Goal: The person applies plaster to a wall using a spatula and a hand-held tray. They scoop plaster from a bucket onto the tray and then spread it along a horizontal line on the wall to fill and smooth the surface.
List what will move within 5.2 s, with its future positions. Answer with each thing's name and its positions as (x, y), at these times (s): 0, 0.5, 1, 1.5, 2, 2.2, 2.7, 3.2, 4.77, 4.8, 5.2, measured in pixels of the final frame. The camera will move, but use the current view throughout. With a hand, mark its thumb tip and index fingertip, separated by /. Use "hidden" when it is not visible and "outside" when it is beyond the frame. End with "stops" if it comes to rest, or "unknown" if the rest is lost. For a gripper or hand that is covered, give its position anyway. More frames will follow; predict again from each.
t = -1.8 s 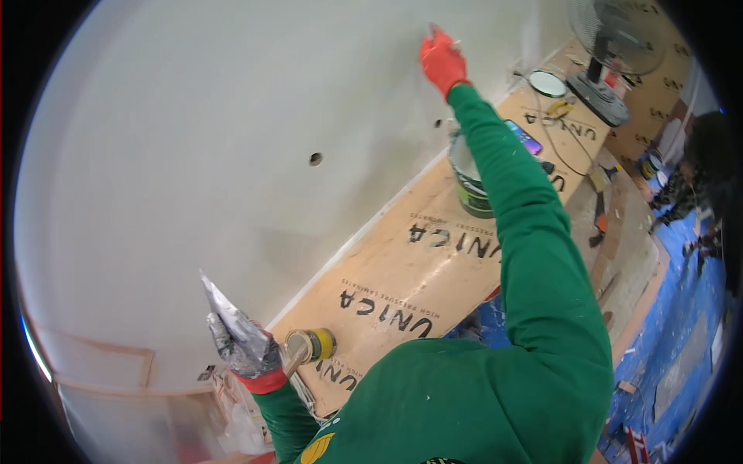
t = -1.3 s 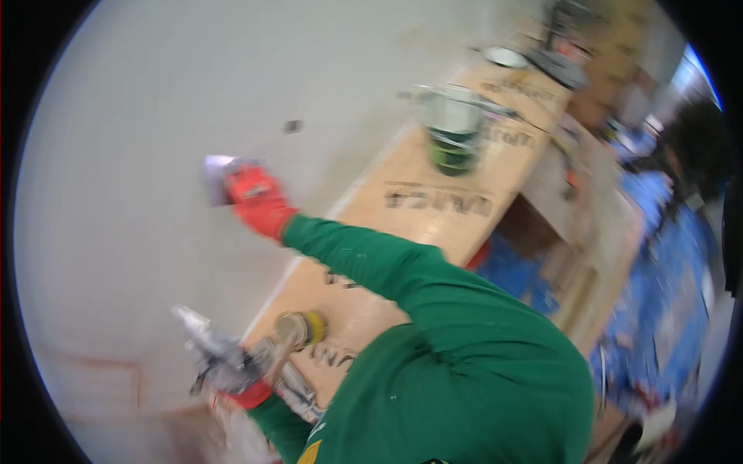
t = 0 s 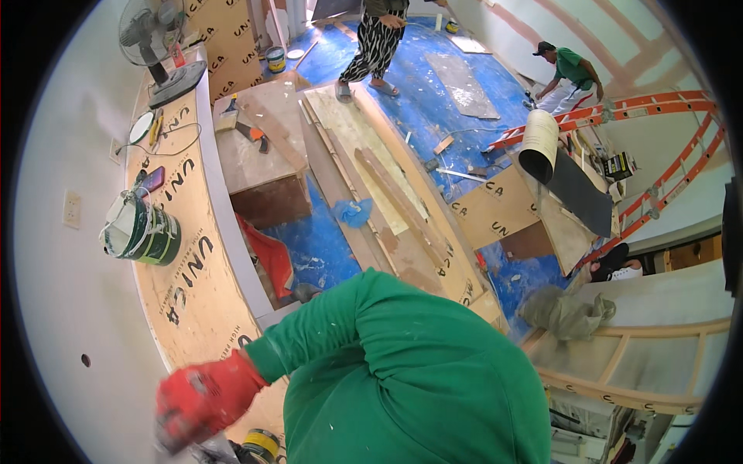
flat metal putty blade: (166, 441) (198, 362) (191, 336) (154, 287) (71, 243) (62, 251) (73, 276) (62, 249) (72, 228) (72, 229) (93, 352)
flat metal putty blade: (187, 444) (173, 413) (192, 423) (208, 429) outside outside (198, 456) (206, 459) (199, 458) (199, 457) (192, 451)
left hand: (206, 434)/(182, 422) (191, 406)/(167, 393) (214, 398)/(193, 387) (228, 451)/(205, 452) outside outside outside outside outside outside outside
right hand: (198, 449)/(181, 446) (212, 358)/(202, 354) (225, 366)/(189, 328) (183, 293)/(161, 278) (80, 257)/(78, 246) (74, 267)/(68, 253) (83, 269)/(80, 264) (72, 259)/(70, 250) (81, 241)/(79, 232) (81, 240)/(79, 232) (110, 351)/(99, 344)

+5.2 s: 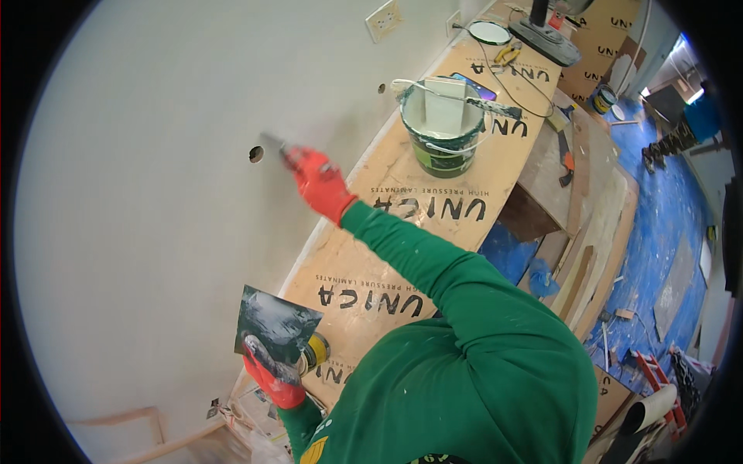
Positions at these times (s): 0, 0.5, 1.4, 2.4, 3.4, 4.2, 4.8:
flat metal putty blade: (276, 147) (292, 290) (351, 170) (337, 192) (315, 75) (360, 20) (367, 30)
flat metal putty blade: (275, 326) (243, 330) (258, 309) (286, 346) (275, 345) (265, 343) (283, 298)
left hand: (265, 348)/(246, 331) (234, 343)/(234, 317) (269, 322)/(226, 309) (288, 365)/(281, 346) (268, 369)/(256, 348) (267, 367)/(247, 359) (272, 328)/(257, 316)
right hand: (298, 169)/(293, 151) (326, 290)/(297, 285) (363, 187)/(358, 168) (346, 205)/(337, 197) (313, 100)/(318, 87) (363, 39)/(367, 27) (365, 46)/(369, 42)

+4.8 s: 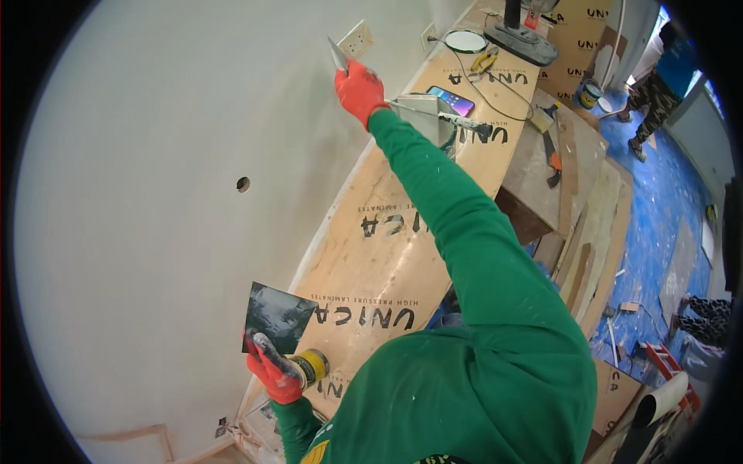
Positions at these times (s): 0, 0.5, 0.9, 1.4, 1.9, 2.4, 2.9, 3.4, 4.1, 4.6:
flat metal putty blade: (338, 56) (268, 122) (266, 320) (335, 44) (233, 219) (300, 363) (240, 196) (241, 195) (214, 201) (203, 210)
flat metal putty blade: (277, 319) (274, 322) (242, 302) (236, 346) (240, 357) (269, 382) (237, 430) (240, 423) stops
left hand: (269, 348)/(254, 337) (273, 344)/(249, 333) (255, 335)/(253, 318) (261, 356)/(209, 353) (259, 364)/(212, 366) (279, 407)/(271, 396) (242, 450)/(226, 437) (239, 443)/(227, 432) (238, 437)/(223, 431) (235, 439)/(222, 430)
right hand: (337, 73)/(341, 67) (285, 142)/(280, 128) (303, 313)/(265, 314) (329, 67)/(336, 56) (254, 229)/(247, 209) (314, 370)/(298, 342) (247, 218)/(247, 199) (247, 223)/(246, 204) (227, 228)/(222, 206) (222, 234)/(216, 219)

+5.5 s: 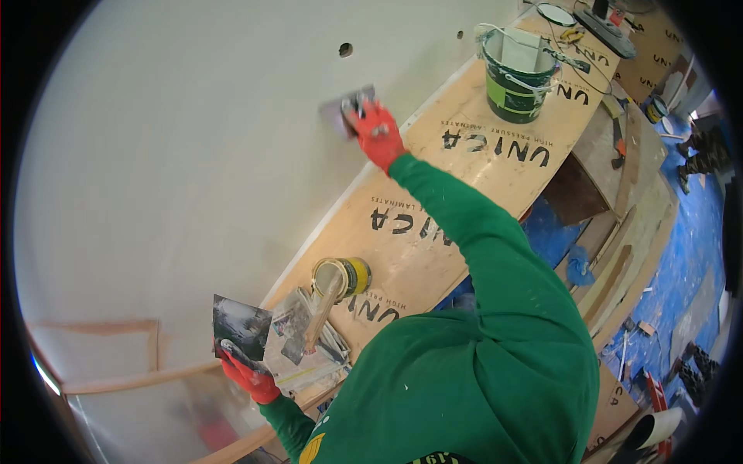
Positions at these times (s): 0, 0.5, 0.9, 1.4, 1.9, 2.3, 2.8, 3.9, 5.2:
flat metal putty blade: (347, 111) (343, 74) (326, 123) (336, 110) (361, 45) (271, 282) (422, 26) (293, 293) (383, 322)
flat metal putty blade: (240, 328) (245, 328) (237, 323) (250, 307) (252, 303) (257, 210) (243, 267) (261, 303) (259, 341)
left hand: (237, 354)/(222, 342) (240, 352)/(224, 338) (232, 349)/(217, 336) (245, 333)/(227, 320) (247, 325)/(228, 311) (290, 256)/(271, 229) (262, 281)/(215, 264) (244, 322)/(234, 300) (281, 347)/(265, 338)
right hand: (365, 128)/(351, 105) (345, 94)/(349, 81) (340, 139)/(333, 120) (351, 118)/(354, 94) (375, 70)/(373, 54) (304, 273)/(262, 272) (418, 38)/(420, 25) (318, 323)/(287, 306) (346, 315)/(334, 284)

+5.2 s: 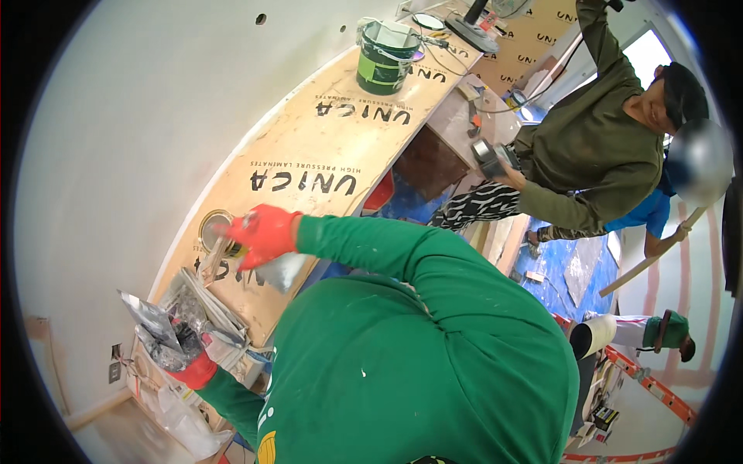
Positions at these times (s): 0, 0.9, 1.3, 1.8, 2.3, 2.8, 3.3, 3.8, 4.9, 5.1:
flat metal putty blade: (279, 267) (248, 235) (261, 223) (277, 199) (276, 219) (282, 235) (273, 233) (258, 223) (283, 205) (294, 178)
flat metal putty blade: (151, 320) (197, 303) (214, 270) (215, 277) (217, 262) (216, 255) (217, 255) (192, 267) (245, 215) (239, 218)
wooden stir stick: (216, 255) (195, 231) (214, 206) (213, 181) (206, 198) (209, 210) (197, 202) (202, 207) (207, 192) (207, 192)
left hand: (175, 324)/(157, 317) (181, 318)/(183, 290) (196, 281)/(199, 254) (201, 292)/(198, 277) (205, 264)/(200, 250) (191, 269)/(200, 250) (202, 267)/(204, 250) (192, 291)/(168, 284) (249, 251)/(251, 219) (239, 247)/(239, 215)
right hand: (239, 265)/(223, 234) (196, 245)/(209, 223) (211, 212)/(230, 195) (219, 153)/(221, 157) (215, 178)/(214, 171) (218, 196)/(216, 188) (208, 183)/(205, 175) (209, 204)/(222, 190) (292, 219)/(280, 186) (303, 191)/(297, 159)

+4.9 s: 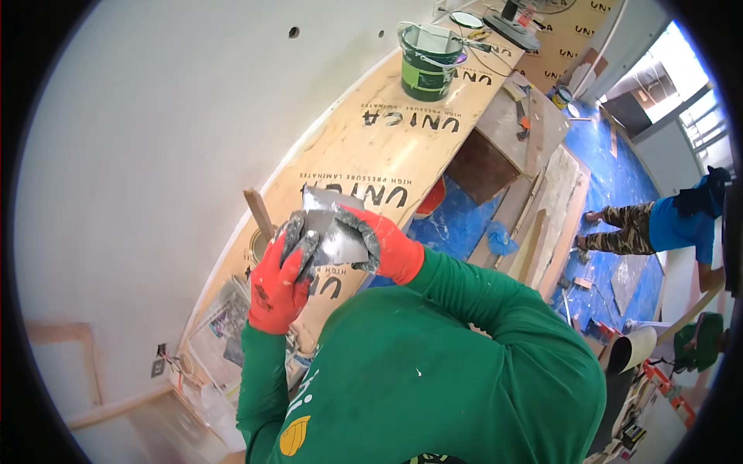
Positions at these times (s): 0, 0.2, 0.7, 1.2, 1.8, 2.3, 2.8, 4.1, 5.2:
flat metal putty blade: (336, 227) (346, 197) (376, 59) (376, 60) (347, 61) (298, 118) (304, 162) (324, 105) (386, 44)
flat metal putty blade: (297, 238) (291, 238) (280, 225) (293, 192) (281, 210) (258, 267) (293, 225) (254, 184) (219, 184)
left hand: (301, 272)/(303, 243) (291, 266)/(291, 236) (266, 243)/(256, 229) (278, 201)/(272, 195) (255, 219)/(255, 211) (234, 286)/(231, 270) (305, 197)/(295, 179) (270, 195)/(223, 172) (206, 178)/(204, 180)
right hand: (344, 242)/(332, 208) (355, 210)/(348, 177) (376, 66)/(377, 61) (373, 64)/(377, 55) (346, 76)/(350, 65) (293, 129)/(299, 118) (340, 178)/(309, 140) (323, 116)/(325, 112) (376, 57)/(378, 51)

